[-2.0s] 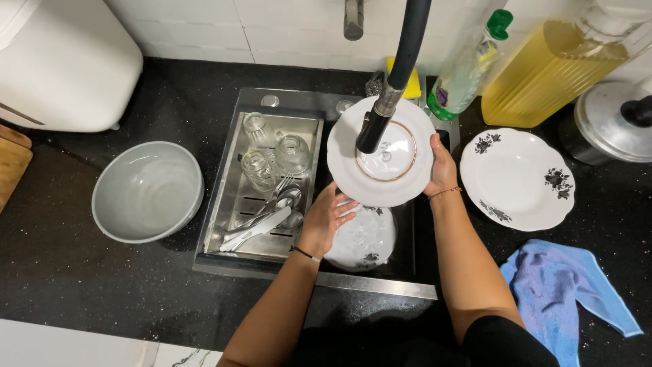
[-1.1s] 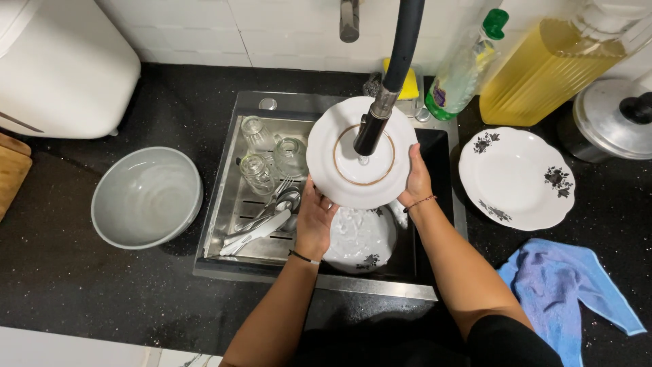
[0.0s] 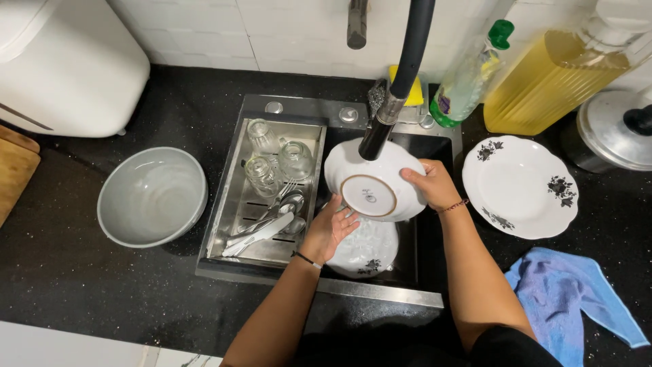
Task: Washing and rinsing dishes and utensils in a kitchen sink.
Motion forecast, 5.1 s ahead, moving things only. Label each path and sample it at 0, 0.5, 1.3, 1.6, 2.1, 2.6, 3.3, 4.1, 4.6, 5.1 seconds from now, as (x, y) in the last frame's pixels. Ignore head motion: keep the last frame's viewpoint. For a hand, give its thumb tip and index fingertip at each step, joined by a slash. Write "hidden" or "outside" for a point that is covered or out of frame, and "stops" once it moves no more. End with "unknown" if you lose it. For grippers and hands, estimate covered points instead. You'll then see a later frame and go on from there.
white scalloped plate with black flowers: (375, 180) (362, 193) (357, 184) (358, 185) (369, 185) (408, 178) (363, 180) (369, 187) (382, 190) (419, 209)
left hand: (336, 195)/(343, 197) (311, 188)/(346, 193) (317, 192)/(326, 182) (318, 193)/(329, 184) (318, 191)/(335, 183) (346, 198)/(344, 188) (322, 190)/(332, 183) stops
right hand: (404, 170)/(398, 168) (372, 217)/(373, 210) (353, 250)/(351, 199) (355, 257)/(354, 208) (405, 196)/(390, 198) (438, 201)/(440, 182) (362, 245)/(361, 204) (391, 184)/(384, 182) (405, 186)/(398, 184) (456, 209)/(444, 202)

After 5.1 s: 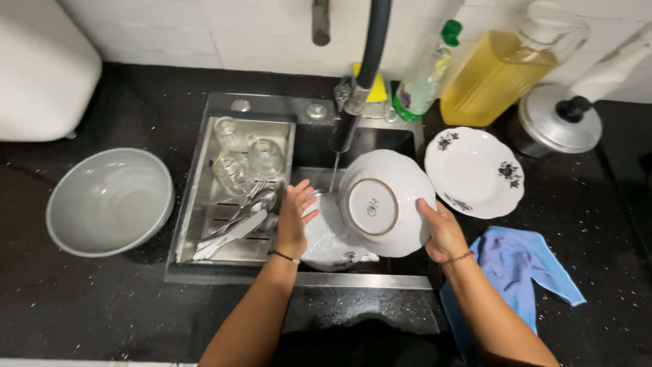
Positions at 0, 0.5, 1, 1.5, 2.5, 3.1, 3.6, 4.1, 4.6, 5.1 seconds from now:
white scalloped plate with black flowers: (386, 203) (460, 165) (469, 176) (469, 175) (475, 174) stops
white scalloped plate with black flowers: (328, 234) (328, 234) (328, 234) (328, 234) (328, 234) (317, 221) (315, 219) (309, 216) (311, 196) (325, 197)
right hand: (420, 200)/(409, 195) (470, 212)/(470, 194) (463, 218)/(454, 200) (463, 219)/(453, 202) (352, 257)/(334, 240) (350, 270)/(353, 269) (350, 265)/(351, 262) (356, 270)/(365, 268) (349, 208)/(347, 212) (387, 173)/(376, 174)

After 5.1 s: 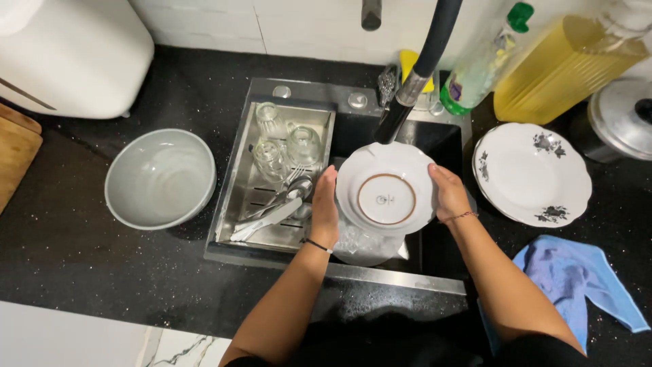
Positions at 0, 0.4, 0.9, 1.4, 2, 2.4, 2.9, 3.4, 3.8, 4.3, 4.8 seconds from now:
white scalloped plate with black flowers: (386, 189) (378, 189) (354, 176) (355, 175) (355, 169) (356, 168) (377, 183) (389, 185) (388, 189) (369, 176) (365, 174)
left hand: (327, 175)/(334, 165) (338, 180)/(349, 178) (316, 177)/(329, 170) (319, 178)/(334, 174) (309, 177)/(326, 161) (312, 176)/(324, 163) (332, 180)/(344, 185) (338, 178)/(347, 175) (345, 183)/(365, 186) (333, 185)/(338, 172) (331, 185)/(333, 171)
right hand: (432, 165)/(419, 165) (413, 147)/(405, 149) (339, 212)/(337, 170) (369, 174)/(386, 144) (409, 141)/(382, 143) (403, 146)/(382, 146) (417, 155)/(402, 152) (423, 173)/(412, 170) (400, 235)/(391, 221) (367, 263)/(353, 204) (378, 233)/(385, 189)

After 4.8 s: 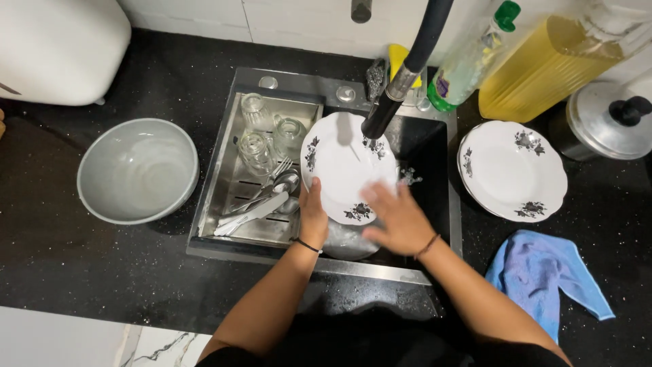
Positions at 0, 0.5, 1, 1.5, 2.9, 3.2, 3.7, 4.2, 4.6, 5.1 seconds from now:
white scalloped plate with black flowers: (349, 168) (361, 174) (402, 166) (375, 173) (383, 206) (403, 211) (471, 190) (498, 180) (511, 177) (512, 169)
left hand: (315, 179)/(317, 164) (315, 176)/(327, 167) (332, 182)/(339, 175) (339, 185)/(351, 184) (310, 172)/(342, 187) (310, 171)/(340, 189) (318, 170)/(342, 186) stops
right hand: (361, 227)/(369, 183) (397, 187)/(383, 188) (435, 193)/(429, 187) (416, 185)/(405, 183) (412, 228)/(413, 228) (449, 228)/(439, 226) (504, 240)/(507, 230) (500, 222)/(493, 206) (507, 217)/(502, 202) (507, 211)/(501, 198)

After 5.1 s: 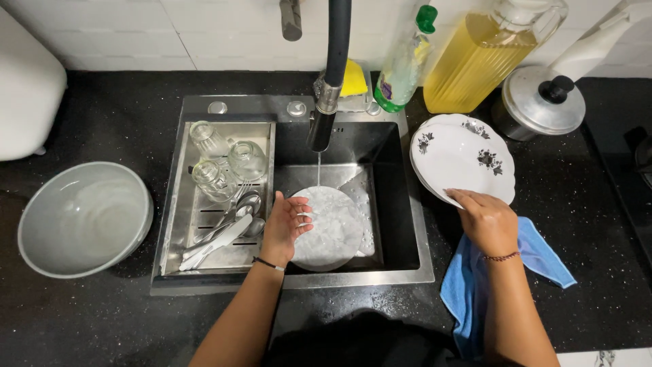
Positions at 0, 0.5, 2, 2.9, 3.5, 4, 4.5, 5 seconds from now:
grey marble-patterned plate: (324, 228) (324, 228) (323, 226) (330, 200) (339, 187) (340, 189) (337, 206) (305, 192)
left hand: (278, 192)/(304, 204) (278, 194)/(304, 205) (267, 197)/(293, 200) (267, 197)/(293, 201) (277, 201)/(285, 190) (286, 197)/(280, 192) (292, 201)/(307, 206) (263, 202)/(281, 191)
right hand: (459, 203)/(451, 192) (451, 203)/(447, 189) (360, 257)/(321, 257) (339, 204)/(340, 202) (366, 179)/(360, 176) (380, 173)/(370, 170) (370, 168)/(364, 169) (322, 202)/(331, 163)

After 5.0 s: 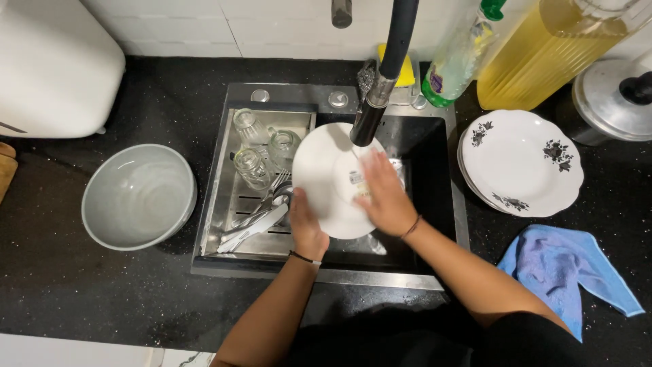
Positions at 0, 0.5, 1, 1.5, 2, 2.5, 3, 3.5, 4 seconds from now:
grey marble-patterned plate: (341, 180) (336, 180) (354, 187) (365, 191) (374, 194) (375, 193) (353, 173) (350, 171) (368, 177)
left hand: (299, 188)/(317, 178) (291, 190)/(307, 176) (303, 187)/(321, 177) (315, 183)/(330, 178) (323, 184)/(331, 181) (330, 189)/(347, 187) (311, 186)/(317, 174) (307, 185)/(316, 172) (315, 184)/(330, 178)
right hand: (358, 192)/(371, 153) (345, 240)/(336, 186) (408, 149)/(409, 139) (407, 157)/(390, 165) (411, 164)/(400, 173) (383, 236)/(382, 226) (343, 250)/(331, 204) (371, 223)/(370, 193) (398, 200)/(388, 198)

